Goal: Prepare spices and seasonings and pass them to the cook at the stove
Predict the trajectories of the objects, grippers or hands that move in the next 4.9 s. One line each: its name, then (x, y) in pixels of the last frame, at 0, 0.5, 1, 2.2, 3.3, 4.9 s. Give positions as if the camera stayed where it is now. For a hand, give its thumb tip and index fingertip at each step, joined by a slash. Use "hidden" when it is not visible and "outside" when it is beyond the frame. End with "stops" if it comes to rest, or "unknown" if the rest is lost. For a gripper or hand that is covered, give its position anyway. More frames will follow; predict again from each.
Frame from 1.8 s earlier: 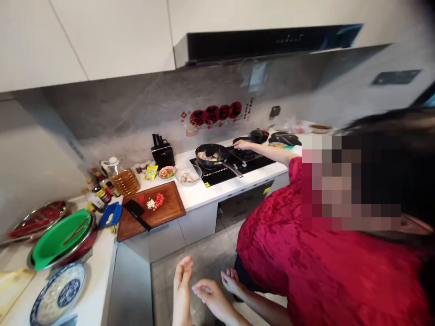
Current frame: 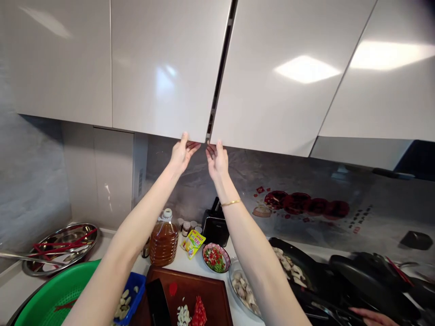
left-hinged white cabinet door: (167, 66) (6, 35) (14, 35) stops
right-hinged white cabinet door: (287, 74) (305, 94) (323, 113) stops
blue bag of rock sugar: hidden (132, 106) (132, 106) (134, 99) (133, 91) (116, 95)
left hand: (186, 131)/(191, 137) outside/(2, 128) outside/(11, 114) (136, 111)/(136, 104) (129, 106)/(132, 94) (121, 116)/(120, 97)

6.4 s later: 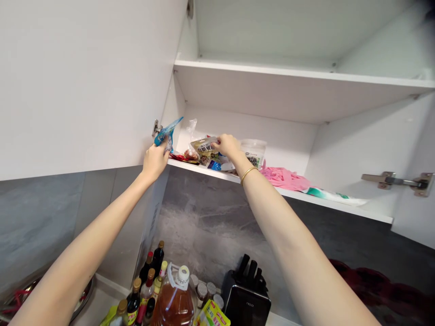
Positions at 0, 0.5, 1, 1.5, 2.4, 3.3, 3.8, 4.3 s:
blue bag of rock sugar: (167, 135) (170, 136) (174, 139) (170, 143) outside hidden hidden hidden
brown spice packet: (205, 148) (205, 162) (205, 162) (205, 162) hidden hidden hidden hidden
blue and white seasoning packet: (219, 166) (221, 164) (212, 152) (222, 168) hidden hidden hidden hidden
left hand: (167, 151)/(168, 135) (172, 155)/(173, 139) (175, 157)/(177, 141) (181, 164)/(177, 142) outside unknown
right hand: (212, 144)/(216, 146) (222, 158)/(220, 156) (224, 146)/(224, 147) (218, 160)/(216, 154) outside unknown

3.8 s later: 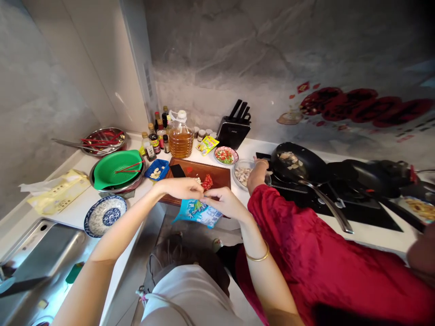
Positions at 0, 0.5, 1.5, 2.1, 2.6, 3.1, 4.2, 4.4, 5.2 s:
blue bag of rock sugar: (198, 212) (190, 202) (175, 229) (144, 209) (29, 221) (51, 290) (66, 226) (66, 224) (61, 213)
black kitchen scissors: hidden hidden hidden hidden hidden (52, 177) (79, 167) (81, 166) (39, 194)
left hand: (200, 197)/(192, 199) (198, 189)/(190, 195) (186, 208)/(178, 213) (150, 194)/(150, 198) (16, 256)/(23, 238) (58, 279)/(62, 278) (74, 214)/(77, 219) (73, 211)/(76, 217) (58, 208)/(68, 206)
right hand: (200, 199)/(207, 207) (198, 193)/(195, 198) (184, 205)/(185, 214) (153, 196)/(147, 185) (28, 208)/(47, 208) (42, 247)/(49, 251) unknown

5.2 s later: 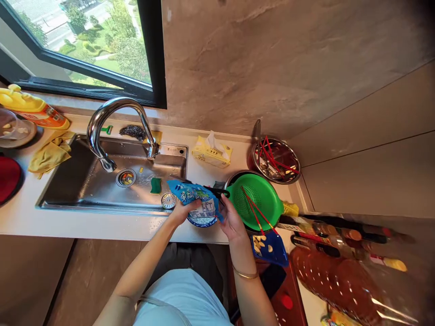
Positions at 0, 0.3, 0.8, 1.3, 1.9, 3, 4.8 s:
blue bag of rock sugar: (195, 198) (186, 197) (176, 198) (166, 203) (170, 205) (172, 214) (240, 312)
black kitchen scissors: (212, 191) (210, 193) (206, 196) (207, 214) (205, 215) (191, 213) (203, 176)
left hand: (200, 202)/(201, 195) (192, 200)/(192, 193) (177, 203)/(178, 196) (167, 208)/(169, 200) (170, 210)/(172, 204) (171, 222)/(174, 214) outside/(245, 321)
right hand: (220, 194)/(218, 198) (212, 200)/(212, 199) (202, 213)/(208, 210) (204, 235)/(216, 223) (200, 233)/(213, 223) (182, 228)/(194, 220) outside/(244, 315)

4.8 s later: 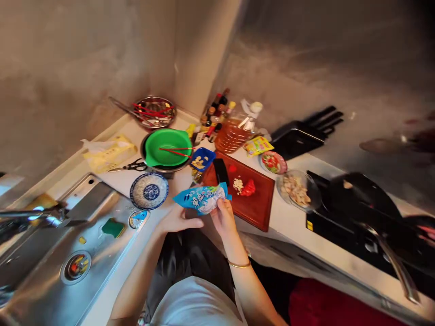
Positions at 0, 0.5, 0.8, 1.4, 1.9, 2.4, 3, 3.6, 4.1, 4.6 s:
blue bag of rock sugar: (203, 198) (275, 238) (294, 251) (296, 255) (305, 252) (350, 277) (330, 270) (345, 279) (350, 275) (324, 255)
left hand: (202, 219)/(207, 198) (276, 226)/(272, 231) (297, 232)/(284, 237) (315, 247)/(309, 249) (335, 233)/(327, 239) (355, 260)/(348, 262) (337, 267)/(321, 267) (356, 284)/(354, 286) (345, 254)/(345, 259) (296, 223)/(303, 229)
right hand: (217, 197)/(212, 196) (298, 235)/(287, 221) (323, 250)/(302, 230) (320, 257)/(304, 240) (289, 258)/(313, 256) (327, 279)/(317, 271) (314, 273)/(308, 263) (329, 284)/(311, 263) (349, 293)/(331, 271) (327, 269)/(331, 268)

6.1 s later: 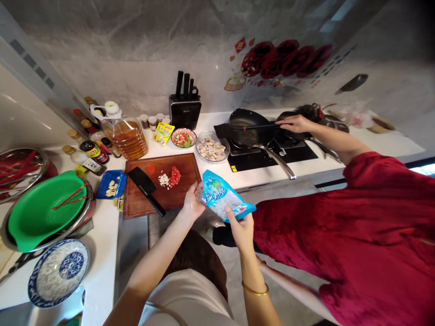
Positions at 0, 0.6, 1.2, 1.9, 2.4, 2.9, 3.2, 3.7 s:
blue bag of rock sugar: (225, 197) (237, 223) (249, 221) (247, 219) (244, 215) (244, 213) (243, 214) (258, 248)
left hand: (197, 183)/(201, 181) (210, 186)/(219, 183) (216, 189)/(225, 186) (217, 190)/(227, 186) (218, 191)/(226, 190) (219, 190)/(227, 188) (216, 189)/(224, 185) (224, 192)/(234, 192)
right hand: (226, 206)/(232, 200) (241, 223)/(234, 218) (250, 228)/(246, 220) (246, 228)/(250, 221) (244, 226)/(253, 222) (243, 223)/(246, 218) (241, 225)/(242, 218) (253, 249)/(249, 236)

